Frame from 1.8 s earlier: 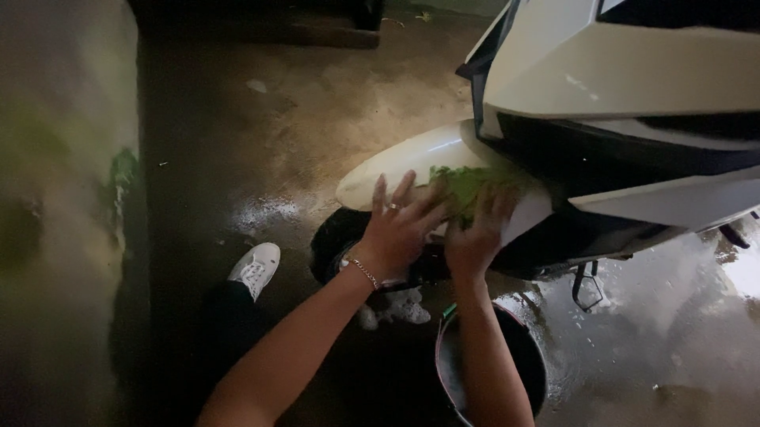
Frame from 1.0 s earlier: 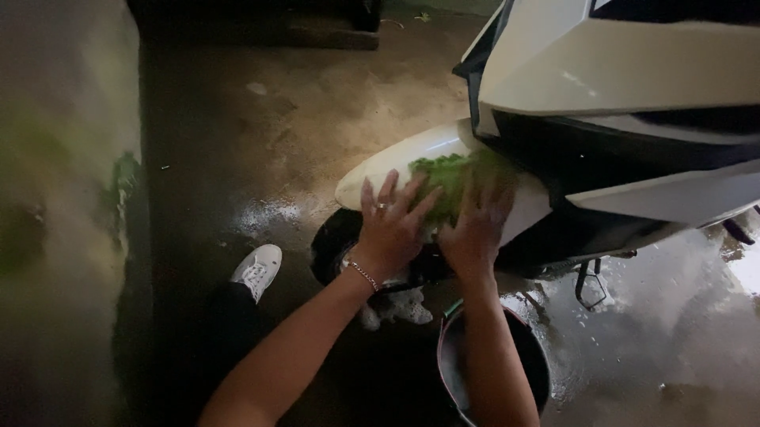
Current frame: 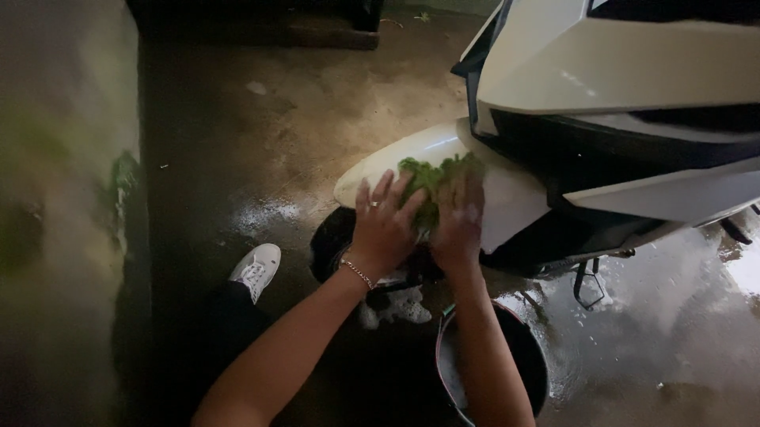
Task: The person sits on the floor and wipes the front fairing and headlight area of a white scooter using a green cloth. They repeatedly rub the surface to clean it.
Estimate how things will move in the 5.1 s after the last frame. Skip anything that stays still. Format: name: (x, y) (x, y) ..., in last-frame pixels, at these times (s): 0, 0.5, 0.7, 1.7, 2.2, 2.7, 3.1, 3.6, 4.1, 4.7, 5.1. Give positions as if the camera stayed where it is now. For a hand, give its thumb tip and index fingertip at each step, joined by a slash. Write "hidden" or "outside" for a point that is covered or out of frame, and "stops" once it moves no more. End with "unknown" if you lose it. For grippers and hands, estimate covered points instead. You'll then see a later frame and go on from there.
green cloth: (435, 181) (435, 190) (436, 185) (404, 184) (419, 190) (403, 197) (387, 182) (388, 191) (397, 192) (394, 200) (396, 208)
left hand: (416, 214)/(424, 195) (417, 209)/(418, 195) (414, 214)/(415, 194) (394, 202)/(386, 185) (394, 212)/(400, 175) (384, 209)/(378, 195) (364, 194)/(366, 162) (370, 199)/(366, 177) (386, 212)/(387, 170) (382, 209)/(373, 178) (383, 205)/(376, 198)
right hand: (442, 207)/(442, 183) (441, 213)/(452, 195) (428, 219)/(452, 179) (406, 225)/(406, 183) (447, 201)/(439, 183) (422, 210)/(412, 204) (405, 218)/(397, 192) (410, 218)/(405, 213) (412, 224)/(413, 211) (408, 226)/(411, 210) (411, 221)/(416, 220)

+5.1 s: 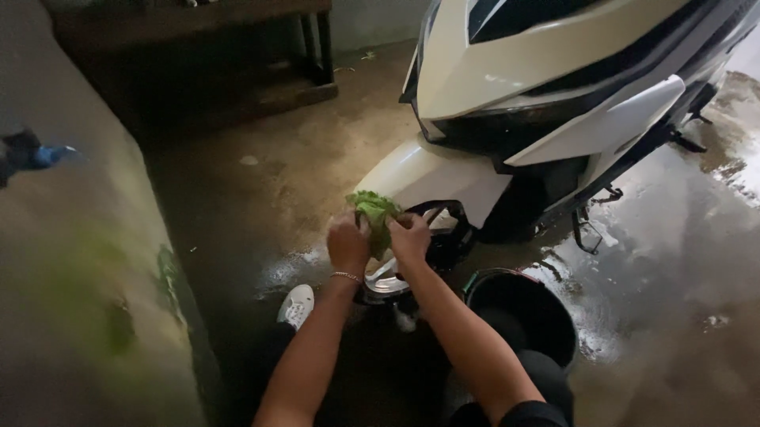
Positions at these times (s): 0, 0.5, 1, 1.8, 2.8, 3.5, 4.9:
green cloth: (375, 215) (369, 214) (363, 214) (384, 205) (366, 214) (351, 214) (368, 223)
left hand: (364, 215)/(358, 212) (364, 221)/(356, 231) (358, 222)/(353, 224) (374, 213)/(359, 195) (350, 220)/(338, 217) (334, 216)/(327, 213) (349, 219)/(351, 216)
right hand: (390, 221)/(395, 219) (376, 215)/(390, 224) (366, 222)/(377, 220) (388, 208)/(409, 214) (370, 213)/(381, 216) (356, 219)/(356, 218) (384, 232)/(386, 226)

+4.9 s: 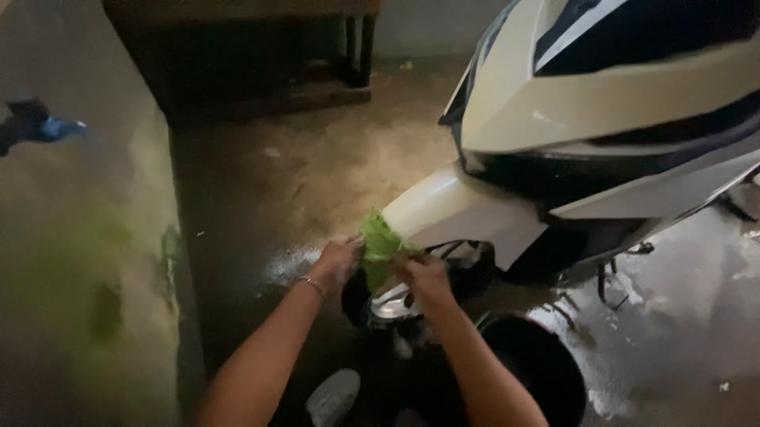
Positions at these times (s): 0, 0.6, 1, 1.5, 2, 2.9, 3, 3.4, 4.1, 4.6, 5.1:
green cloth: (381, 248) (401, 263) (413, 278) (407, 267) (404, 272) (423, 274) (431, 262) (448, 223) (445, 226) (456, 216) (461, 212)
left hand: (362, 240)/(365, 237) (382, 264)/(383, 265) (396, 291)/(399, 290) (390, 265)/(392, 258) (401, 269)/(390, 262) (407, 266)/(390, 251) (413, 252)/(399, 235) (418, 243)/(424, 215) (426, 281)/(414, 218) (419, 277)/(415, 229) (409, 281)/(413, 225)
right hand: (397, 261)/(400, 254) (417, 271)/(416, 265) (431, 282)/(426, 280) (415, 287)/(421, 277) (415, 284)/(432, 297) (449, 273)/(472, 272) (455, 265)/(507, 262) (431, 249)/(448, 223) (423, 258)/(430, 227) (451, 238)/(451, 222) (420, 229)/(433, 220)

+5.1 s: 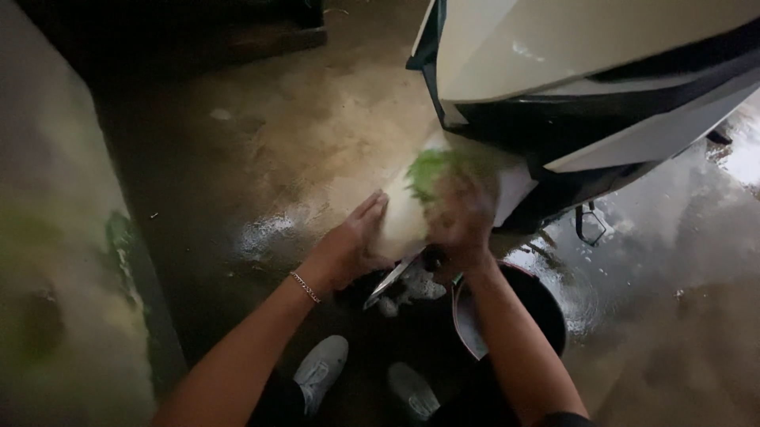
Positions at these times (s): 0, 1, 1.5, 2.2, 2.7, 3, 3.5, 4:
green cloth: (442, 178) (407, 198) (459, 171) (415, 192) (442, 165) (434, 163) (396, 206) (466, 170)
left hand: (390, 265)/(388, 199) (391, 271)/(388, 199) (394, 268)/(383, 199) (390, 263)/(382, 195) (394, 253)/(376, 188) (392, 258)/(377, 190) (389, 260)/(364, 187) (387, 262)/(367, 189)
right hand: (397, 202)/(410, 191) (401, 223)/(392, 218) (438, 204)/(449, 168) (410, 210)/(403, 197) (420, 191)/(431, 165) (417, 182)/(423, 150) (394, 218)/(394, 209) (462, 188)/(478, 161)

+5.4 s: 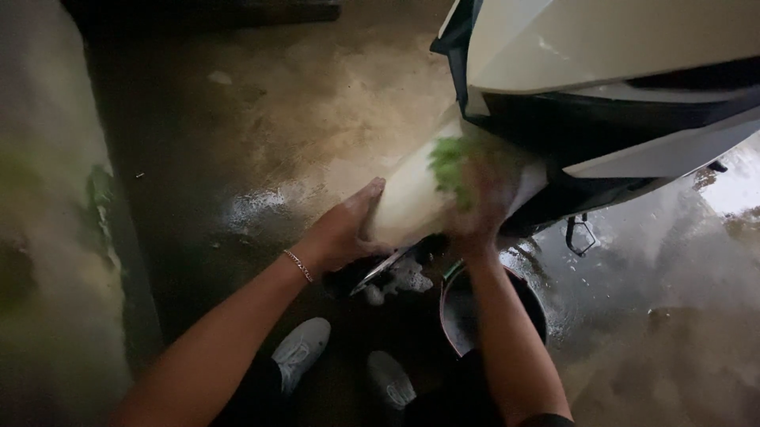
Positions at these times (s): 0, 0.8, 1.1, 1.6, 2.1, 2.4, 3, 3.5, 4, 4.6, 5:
green cloth: (458, 170) (405, 196) (443, 175) (437, 177) (412, 191) (462, 176) (404, 194) (472, 169) (408, 194) (466, 176) (465, 184)
left hand: (396, 249)/(384, 180) (394, 254)/(391, 189) (390, 256)/(382, 187) (389, 255)/(381, 186) (399, 253)/(386, 187) (399, 255)/(389, 180) (402, 254)/(395, 191) (400, 257)/(389, 179) (401, 253)/(391, 200) (405, 261)/(391, 183) (408, 264)/(394, 185)
right hand: (440, 188)/(470, 159) (387, 219)/(381, 200) (456, 189)/(455, 182) (405, 209)/(398, 187) (411, 208)/(415, 189) (463, 181)/(484, 146) (386, 222)/(394, 206) (462, 182)/(465, 180) (376, 234)/(374, 219) (451, 198)/(461, 166) (438, 208)/(453, 183)

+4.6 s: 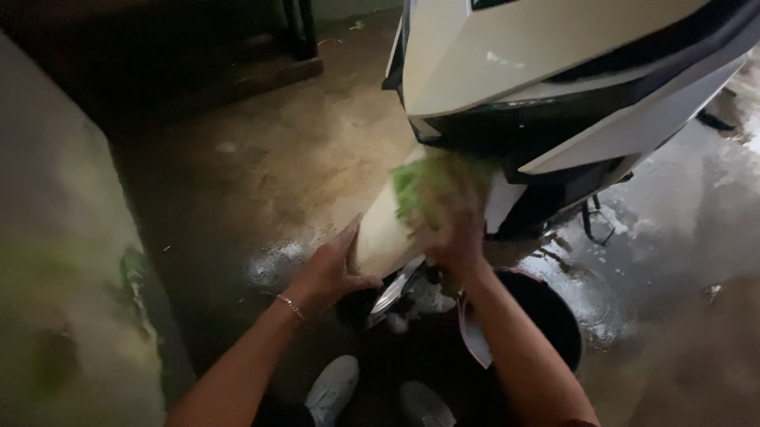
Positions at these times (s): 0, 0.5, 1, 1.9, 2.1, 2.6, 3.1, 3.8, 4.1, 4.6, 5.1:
green cloth: (427, 190) (423, 198) (402, 212) (384, 214) (383, 215) (381, 227) (397, 212) (423, 179) (407, 192) (405, 197) (382, 207)
left hand: (383, 281)/(361, 211) (386, 284)/(364, 212) (390, 281)/(368, 212) (398, 257)/(369, 240) (368, 236)/(359, 234) (362, 223)/(338, 204) (378, 244)/(385, 216) (406, 207)/(421, 176) (405, 216)/(396, 205) (409, 239)/(424, 205) (393, 217)/(377, 194)
right hand: (419, 213)/(420, 182) (403, 226)/(412, 199) (394, 232)/(402, 230) (375, 253)/(382, 241) (385, 251)/(378, 235) (399, 229)/(395, 221) (422, 217)/(415, 203) (427, 214)/(437, 185) (430, 222)/(433, 199) (437, 214)/(431, 199) (434, 214)/(429, 199)

